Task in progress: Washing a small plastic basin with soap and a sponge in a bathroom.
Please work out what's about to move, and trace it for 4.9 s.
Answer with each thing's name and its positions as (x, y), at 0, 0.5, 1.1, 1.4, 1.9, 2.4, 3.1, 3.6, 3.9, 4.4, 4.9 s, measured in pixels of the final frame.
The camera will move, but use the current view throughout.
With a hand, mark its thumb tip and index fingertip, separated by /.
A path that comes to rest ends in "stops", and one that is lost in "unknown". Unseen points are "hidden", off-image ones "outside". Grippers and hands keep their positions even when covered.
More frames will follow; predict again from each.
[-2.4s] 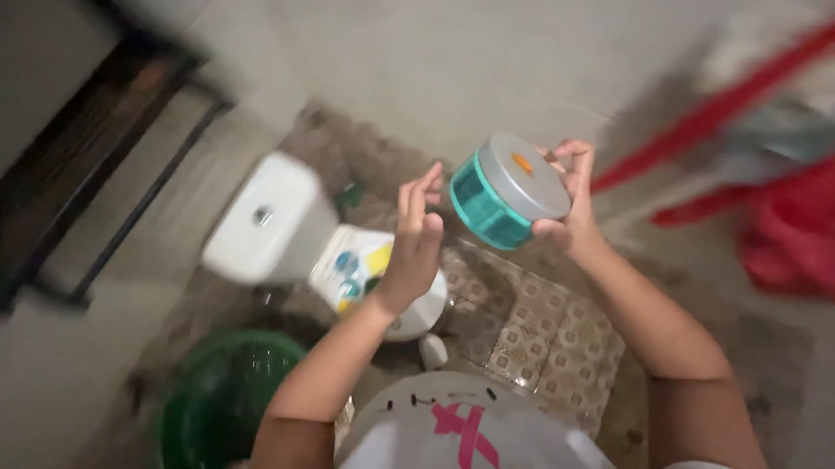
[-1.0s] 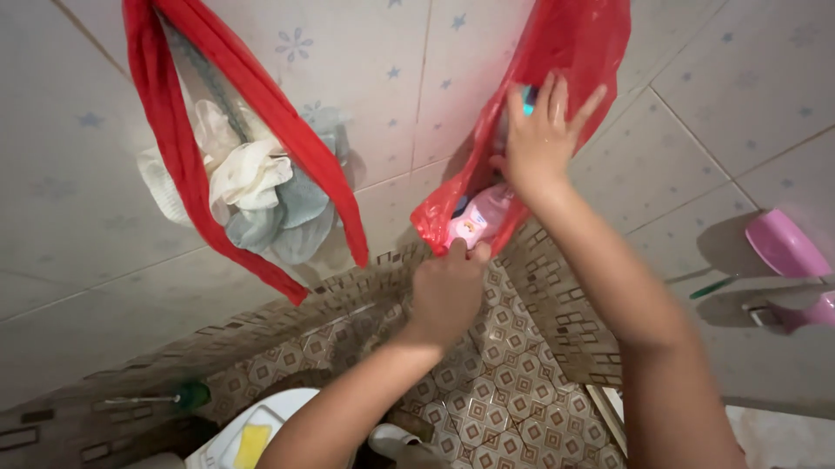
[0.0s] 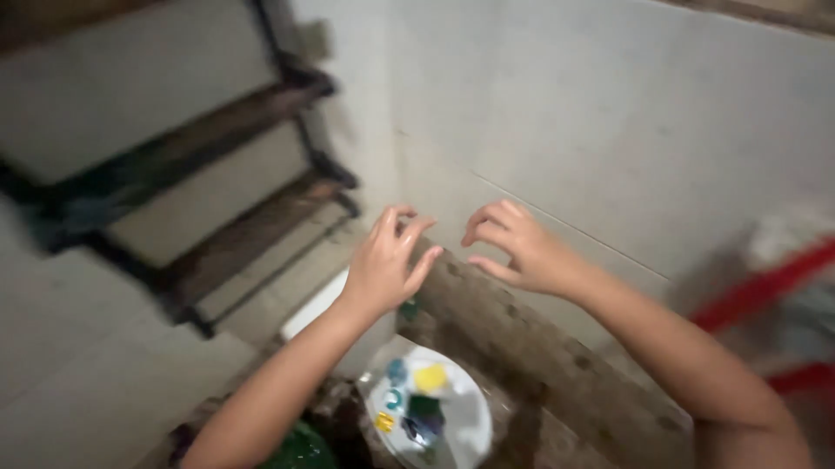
small gray-green plastic basin: hidden outside outside outside (403, 177) (430, 314) (357, 320) (372, 367) (362, 403) outside outside
left hand: (436, 251)/(431, 220) (184, 136)/(164, 104) (181, 125)/(168, 97) (185, 139)/(168, 108) (276, 272)/(286, 229) (395, 371)/(385, 351) (343, 364)/(326, 352) (350, 437)/(327, 414) outside outside outside
right hand: (474, 266)/(471, 247) outside outside outside (487, 238)/(511, 224) (503, 343)/(508, 300) (422, 376)/(431, 336) (428, 372)/(434, 344) (418, 401)/(409, 390) outside outside

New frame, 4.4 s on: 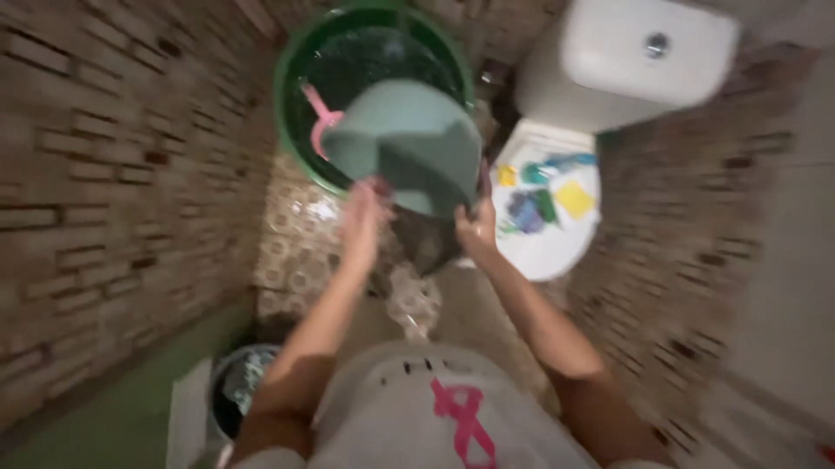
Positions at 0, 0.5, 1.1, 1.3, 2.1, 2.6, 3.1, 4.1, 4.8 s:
small gray-green plastic basin: (404, 146) (384, 201) (468, 226) (475, 221) (478, 219) (434, 245) (305, 249) (249, 238) (222, 241)
yellow sponge with blue scrubbing cloth: (574, 199) (574, 199) (574, 199) (580, 203) (606, 205) (533, 220) (261, 249) (173, 249) (195, 239)
left hand: (368, 196)/(378, 185) (398, 266)/(395, 269) (460, 265)/(460, 248) (469, 258)/(468, 246) (468, 252)/(474, 240) (413, 275)/(418, 252) (315, 294)/(303, 266) (261, 272)/(244, 248) (252, 280)/(231, 254)
right hand: (460, 207)/(485, 164) (420, 254)/(434, 219) (557, 232)/(566, 224) (556, 230)/(570, 201) (592, 219)/(607, 198) (542, 236)/(553, 208) (302, 274)/(283, 239) (232, 258)/(204, 217) (234, 229)/(219, 216)

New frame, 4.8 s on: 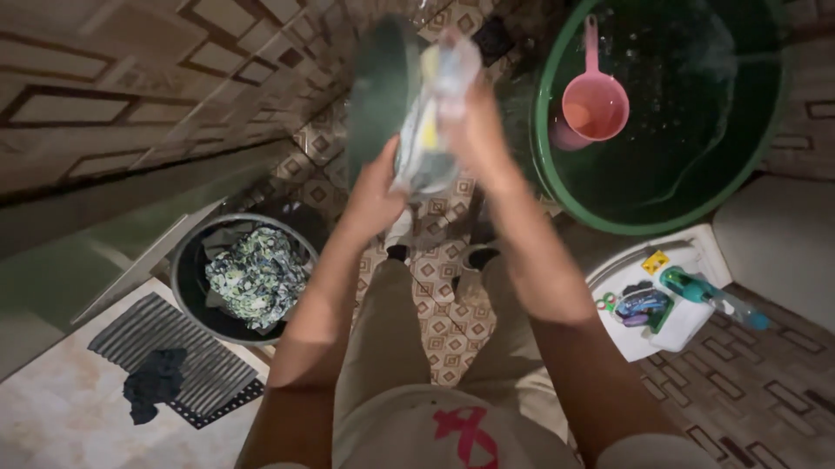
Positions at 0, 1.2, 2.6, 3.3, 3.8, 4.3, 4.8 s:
small gray-green plastic basin: (398, 111) (357, 143) (389, 180) (389, 181) (398, 196) (413, 186) (392, 165)
yellow sponge with blue scrubbing cloth: (437, 111) (411, 170) (428, 180) (423, 195) (440, 185) (486, 158) (432, 149)
left hand: (403, 187)/(399, 135) (390, 179)/(382, 175) (397, 157)/(384, 164) (396, 155)/(385, 167) (382, 144)/(380, 157) (391, 138)/(390, 146) (444, 146)/(416, 155)
right hand: (440, 116)/(430, 82) (389, 213)/(403, 160) (415, 198)/(422, 158) (413, 204)/(414, 173) (466, 201)/(439, 187) (469, 160)/(469, 105) (434, 163)/(434, 140)

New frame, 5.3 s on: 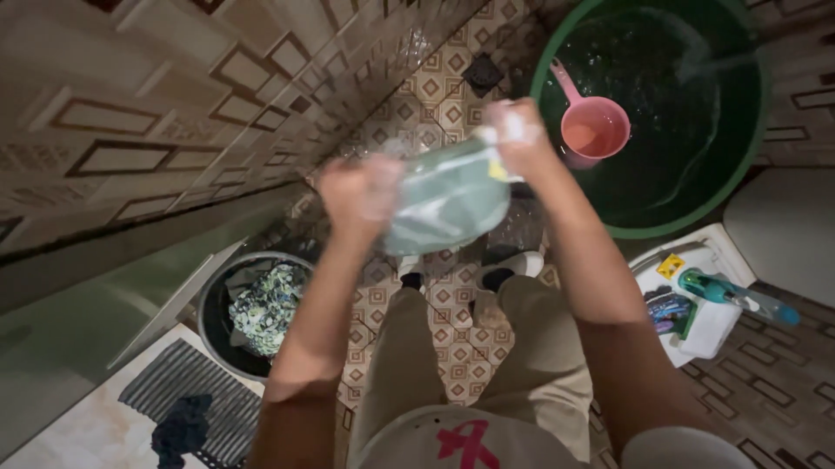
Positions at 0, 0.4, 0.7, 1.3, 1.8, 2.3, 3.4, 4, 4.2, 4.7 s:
small gray-green plastic basin: (437, 195) (431, 184) (436, 182) (426, 181) (435, 125) (426, 151) (438, 162) (404, 124) (423, 126) (408, 124)
yellow sponge with blue scrubbing cloth: (498, 150) (483, 145) (494, 123) (496, 122) (390, 162) (460, 109) (480, 103) (467, 148) (410, 165) (523, 84)
left hand: (391, 157)/(385, 168) (374, 158)/(374, 168) (381, 153)/(384, 159) (393, 158)/(351, 179) (373, 143)/(378, 147) (404, 166)/(402, 164) (389, 181)/(388, 189) (339, 172)/(359, 161) (354, 182)/(380, 167) (321, 169)/(346, 157)
right hand: (478, 125)/(477, 130) (473, 128)/(468, 123) (485, 109)/(481, 97) (508, 75)/(491, 96) (396, 167)/(393, 137) (461, 109)/(460, 89) (477, 103)/(473, 82) (455, 167)/(473, 131) (420, 171)/(415, 156) (519, 76)/(512, 68)

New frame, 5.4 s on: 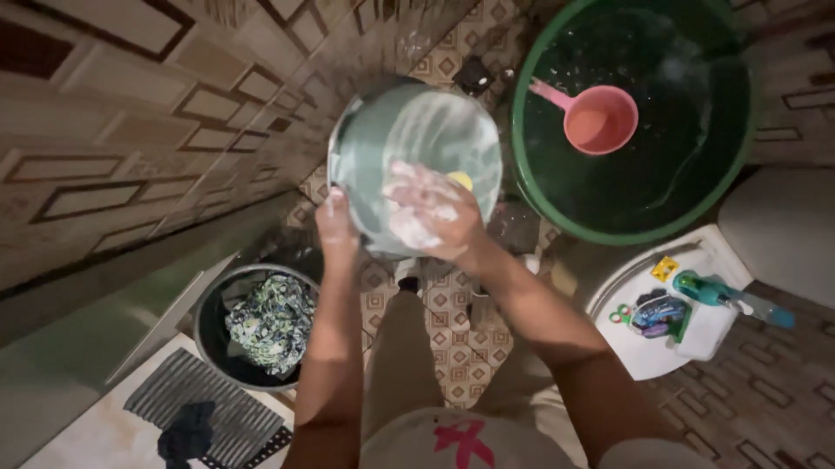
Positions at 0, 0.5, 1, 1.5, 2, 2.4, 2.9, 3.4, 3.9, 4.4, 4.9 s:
small gray-green plastic basin: (415, 167) (404, 155) (420, 169) (403, 99) (416, 126) (410, 141) (421, 166) (436, 186) (435, 192) (404, 130) (417, 155)
yellow sponge with blue scrubbing cloth: (437, 198) (446, 119) (447, 118) (429, 195) (427, 220) (422, 183) (467, 121) (436, 198) (484, 104) (481, 165) (490, 126)
left hand: (345, 187)/(357, 203) (335, 173)/(350, 179) (345, 174)/(360, 183) (326, 168)/(351, 162) (336, 173)/(355, 175) (360, 187)/(367, 204) (408, 210)/(398, 214) (393, 218)/(389, 216) (372, 218)/(378, 223) (342, 182)/(358, 161) (346, 200)/(366, 183)
right hand: (460, 111)/(462, 92) (435, 161)/(435, 101) (431, 146)/(423, 96) (435, 179)/(463, 138) (409, 222)/(407, 194) (422, 175)/(417, 139) (433, 170)/(452, 129) (430, 202)/(428, 187) (482, 117)/(477, 105) (475, 166)/(487, 139) (486, 142)/(489, 107)

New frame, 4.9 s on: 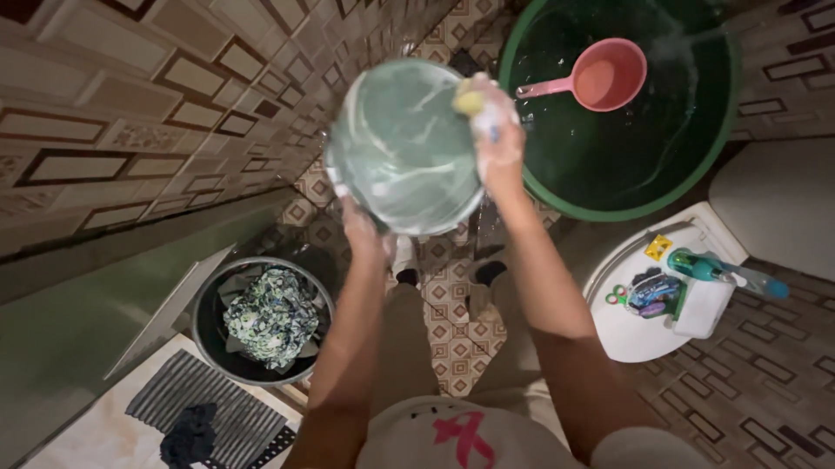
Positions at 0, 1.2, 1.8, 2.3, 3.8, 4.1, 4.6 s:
small gray-green plastic basin: (410, 146) (410, 134) (447, 150) (474, 148) (428, 133) (418, 133) (418, 137)
yellow sponge with blue scrubbing cloth: (476, 107) (506, 138) (427, 110) (404, 156) (425, 171) (410, 188) (393, 206)
left hand: (341, 190)/(360, 175) (363, 188)/(355, 180) (396, 220)/(390, 197) (410, 224)/(403, 206) (390, 213)/(341, 166) (390, 212)/(342, 175) (394, 205)/(345, 180)
right hand: (473, 123)/(474, 88) (486, 135)/(498, 128) (417, 116)/(428, 101) (413, 164)/(416, 137) (438, 182)/(438, 160) (432, 205)/(426, 184) (398, 214)/(388, 209)

